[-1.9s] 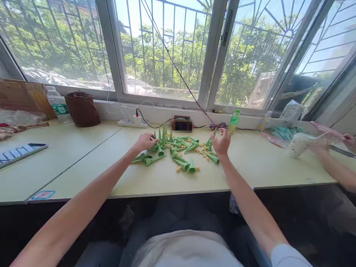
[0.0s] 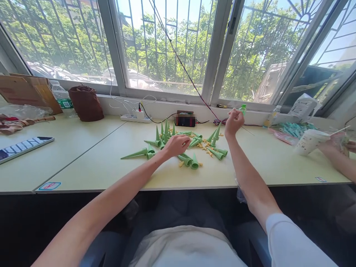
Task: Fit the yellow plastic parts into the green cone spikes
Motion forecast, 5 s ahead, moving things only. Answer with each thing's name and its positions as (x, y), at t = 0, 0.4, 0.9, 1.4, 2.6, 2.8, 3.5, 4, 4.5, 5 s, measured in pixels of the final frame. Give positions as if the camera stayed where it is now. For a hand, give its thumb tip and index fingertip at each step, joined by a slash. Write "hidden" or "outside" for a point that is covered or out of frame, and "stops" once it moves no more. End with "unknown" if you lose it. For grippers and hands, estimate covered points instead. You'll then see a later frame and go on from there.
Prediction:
green cone spike: hidden hidden (193, 143) (192, 142) (194, 136) (194, 136) (178, 136) (178, 135) (176, 132) (176, 131)
left hand: (190, 141)/(188, 146) (187, 140)/(185, 146) (188, 142)/(186, 147) (188, 143)/(186, 148) (189, 143)/(185, 149) (189, 143)/(185, 149) (180, 135)/(182, 135) (181, 138)/(182, 135) (182, 132)/(178, 127) (181, 133)/(178, 132)
right hand: (237, 108)/(230, 112) (191, 132)/(189, 132) (195, 143)/(189, 140) (197, 140)/(191, 136) (200, 132)/(198, 130) (202, 133)/(198, 130) (189, 144)/(188, 141) (193, 137)/(190, 139) (188, 138)/(186, 138) (193, 137)/(191, 133)

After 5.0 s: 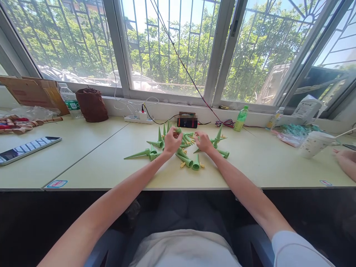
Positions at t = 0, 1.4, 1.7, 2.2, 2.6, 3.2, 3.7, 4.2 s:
green cone spike: (178, 132) (185, 135) (188, 138) (188, 142) (188, 142) (187, 140) (188, 136) (188, 140)
small yellow plastic part: (194, 136) (191, 135) (190, 134) (189, 135) (187, 135) (187, 134) hidden hidden
left hand: (183, 134)/(180, 132) (187, 136)/(183, 134) (188, 134)/(184, 137) (189, 134)/(185, 138) (189, 134)/(185, 140) (187, 131)/(187, 140) (190, 136)/(189, 141) (188, 135)/(185, 144)

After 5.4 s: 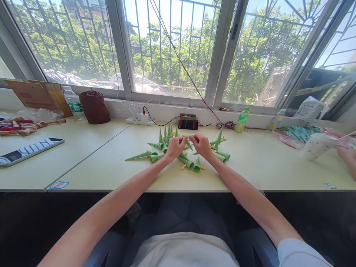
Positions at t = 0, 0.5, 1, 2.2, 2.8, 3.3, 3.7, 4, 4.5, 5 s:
green cone spike: (189, 143) (189, 142) (189, 139) (189, 136) (190, 136) (189, 138) (188, 141) (188, 139) stops
left hand: (188, 137)/(182, 147) (187, 135)/(184, 146) (188, 137)/(186, 146) (190, 136)/(188, 134) (191, 142)/(191, 138) (186, 133)/(186, 137) (192, 142)/(188, 136) (192, 140)/(188, 134) (186, 131)/(187, 141) (192, 144)/(191, 134)

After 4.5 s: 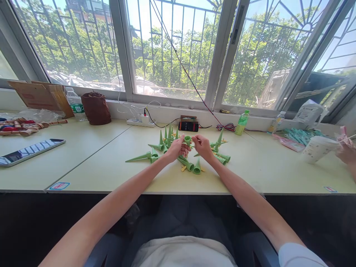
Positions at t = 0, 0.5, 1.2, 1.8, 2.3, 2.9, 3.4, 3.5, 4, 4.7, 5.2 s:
left hand: (186, 133)/(188, 143) (193, 145)/(191, 135) (188, 135)/(187, 141) (193, 146)/(188, 139) (187, 134)/(188, 142) (190, 137)/(188, 141) (192, 147)/(190, 136) (192, 147)/(191, 135) (188, 136)/(188, 141) (194, 144)/(188, 140) (192, 146)/(190, 138)

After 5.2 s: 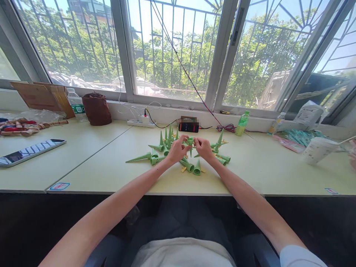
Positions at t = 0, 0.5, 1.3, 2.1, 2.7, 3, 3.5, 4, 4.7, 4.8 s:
left hand: (192, 146)/(190, 139) (190, 136)/(189, 141) (192, 138)/(189, 141) (194, 141)/(190, 141) stops

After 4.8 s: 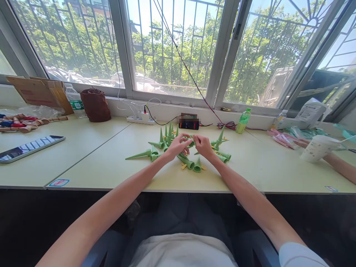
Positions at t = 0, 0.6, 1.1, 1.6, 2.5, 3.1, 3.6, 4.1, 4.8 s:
left hand: (195, 140)/(191, 138) (196, 144)/(192, 137) (196, 142)/(192, 137) (196, 142)/(191, 137) (193, 145)/(192, 133) (192, 146)/(193, 139) (194, 138)/(190, 138) (195, 143)/(190, 137) (188, 132)/(189, 142)

